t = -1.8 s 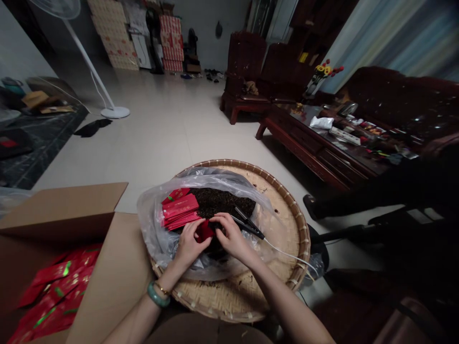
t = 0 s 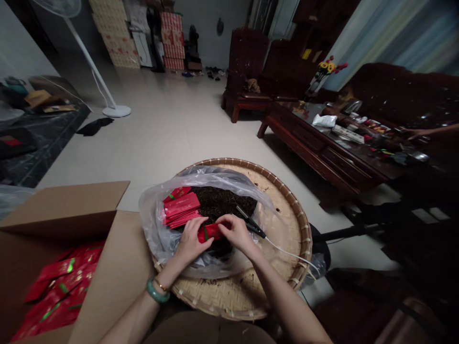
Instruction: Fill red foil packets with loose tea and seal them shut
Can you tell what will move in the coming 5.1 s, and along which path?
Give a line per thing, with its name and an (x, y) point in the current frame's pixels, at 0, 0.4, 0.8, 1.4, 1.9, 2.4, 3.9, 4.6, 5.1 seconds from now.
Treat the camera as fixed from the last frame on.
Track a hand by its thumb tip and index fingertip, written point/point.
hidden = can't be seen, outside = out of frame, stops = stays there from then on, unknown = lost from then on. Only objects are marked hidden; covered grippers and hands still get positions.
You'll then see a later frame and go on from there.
red foil packet: (209, 232) (217, 232) (211, 229) (210, 230) (208, 233) (212, 241) (213, 241) (212, 243) (210, 243)
left hand: (210, 237)/(210, 219) (212, 239)/(219, 223) (213, 233)/(214, 219) (213, 234)/(212, 220) (207, 240)/(213, 235) (204, 239)/(208, 238) (210, 242)/(212, 241) (208, 242)/(210, 242) (206, 246)/(209, 244)
right hand: (223, 225)/(217, 224) (225, 234)/(223, 232) (222, 226)/(217, 226) (220, 229)/(215, 222) (213, 241)/(209, 239) (225, 233)/(220, 222) (217, 238)/(213, 235) (216, 241)/(212, 231) (219, 236)/(216, 228)

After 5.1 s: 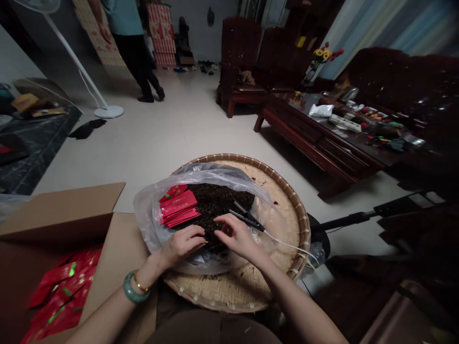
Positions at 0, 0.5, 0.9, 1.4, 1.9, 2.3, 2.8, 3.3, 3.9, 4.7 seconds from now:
left hand: (203, 243)/(206, 242) (205, 244)/(208, 243) (210, 245)/(211, 236) (211, 245)/(211, 240) (206, 245)/(210, 241) (204, 244)/(209, 242) (208, 244)/(210, 239) (214, 232)/(213, 227) (217, 245)/(215, 240) (219, 255)/(218, 244)
right hand: (216, 233)/(212, 226) (213, 244)/(210, 240) (216, 244)/(214, 246) (214, 244)/(212, 242) (219, 249)/(215, 246) (214, 250)/(215, 247) (215, 246)/(214, 245) (218, 229)/(220, 238) (219, 240)/(220, 233) (214, 241)/(214, 244)

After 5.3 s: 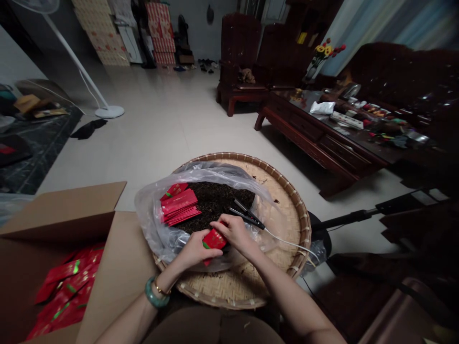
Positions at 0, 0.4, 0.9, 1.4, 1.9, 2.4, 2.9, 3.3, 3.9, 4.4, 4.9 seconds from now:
red foil packet: (213, 243) (212, 245) (208, 233) (207, 234) (211, 238) (212, 235) (213, 237) (213, 240) (214, 239) (213, 252) (201, 259)
black handheld heat sealer: (248, 215) (248, 215) (243, 211) (244, 209) (228, 220) (230, 219) (229, 220) (226, 222) (233, 219) (247, 244) (247, 244)
left hand: (221, 254)/(215, 244) (218, 250)/(217, 243) (215, 233)/(215, 229) (215, 234)/(214, 229) (221, 241)/(218, 236) (222, 241)/(219, 236) (221, 232)/(221, 233) (221, 236)/(219, 236) (220, 238)/(217, 239) (220, 250)/(217, 248) (201, 258)/(204, 252)
right hand: (211, 223)/(217, 230) (209, 224)/(215, 231) (239, 218)/(240, 202) (238, 218)/(240, 203) (223, 227)/(219, 218) (225, 225)/(223, 215) (223, 226)/(221, 219) (221, 228)/(220, 221) (227, 221)/(226, 213) (214, 226)/(217, 228) (229, 224)/(220, 232)

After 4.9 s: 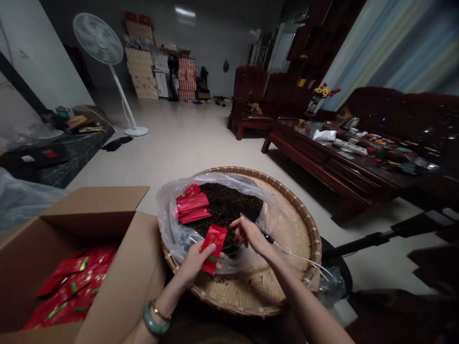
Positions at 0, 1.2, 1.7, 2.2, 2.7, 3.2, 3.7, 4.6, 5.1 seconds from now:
red foil packet: (192, 202) (192, 202) (192, 209) (189, 208) (204, 207) (212, 211) (216, 214) (220, 217) (215, 219)
black handheld heat sealer: (259, 230) (259, 230) (259, 230) (259, 230) (245, 218) (256, 208) stops
left hand: (214, 244)/(215, 245) (200, 206)/(198, 205) (198, 207)/(196, 206) (194, 206)/(192, 207) (201, 207)/(200, 209) (210, 213)/(209, 218) (213, 217)/(210, 222) (214, 228)/(219, 213) (212, 227)/(214, 215)
right hand: (240, 218)/(230, 229) (209, 283)/(210, 265) (197, 302)/(196, 296) (195, 292)/(192, 287) (245, 226)/(242, 211) (219, 215)/(217, 200) (219, 217)/(219, 222) (218, 217)/(216, 226) (223, 207)/(216, 219)

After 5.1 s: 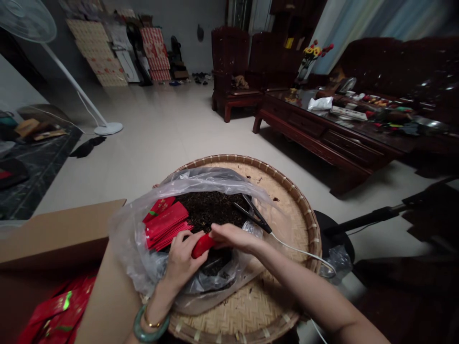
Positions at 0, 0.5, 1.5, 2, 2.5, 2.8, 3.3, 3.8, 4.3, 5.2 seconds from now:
handful of loose tea leaves: hidden hidden (220, 225) (224, 225) (227, 227) (226, 230) (224, 235) (212, 239) (210, 236) hidden
left hand: (203, 247)/(204, 231) (201, 245)/(195, 235) (203, 247)/(194, 229) (204, 247)/(199, 231) (194, 239)/(196, 234) (193, 239)/(197, 233) (195, 240)/(203, 232) (200, 244)/(208, 235) (201, 243)/(204, 229) (203, 243)/(203, 228)
right hand: (212, 223)/(207, 239) (220, 224)/(212, 212) (218, 226)/(219, 218) (228, 212)/(224, 215) (227, 218)/(221, 217) (227, 219)/(222, 219) (220, 213)/(210, 229) (216, 256)/(203, 242) (213, 249)/(203, 239) (212, 244)/(210, 243)

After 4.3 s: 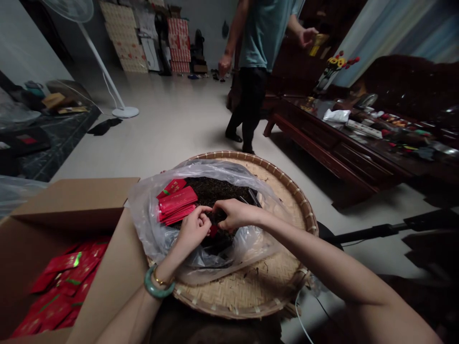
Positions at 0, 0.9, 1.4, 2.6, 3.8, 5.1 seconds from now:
right hand: (221, 228)/(212, 219) (219, 225)/(216, 224) (219, 225)/(216, 225) (218, 224)/(211, 221) (218, 222)/(213, 223) (210, 235)/(211, 233)

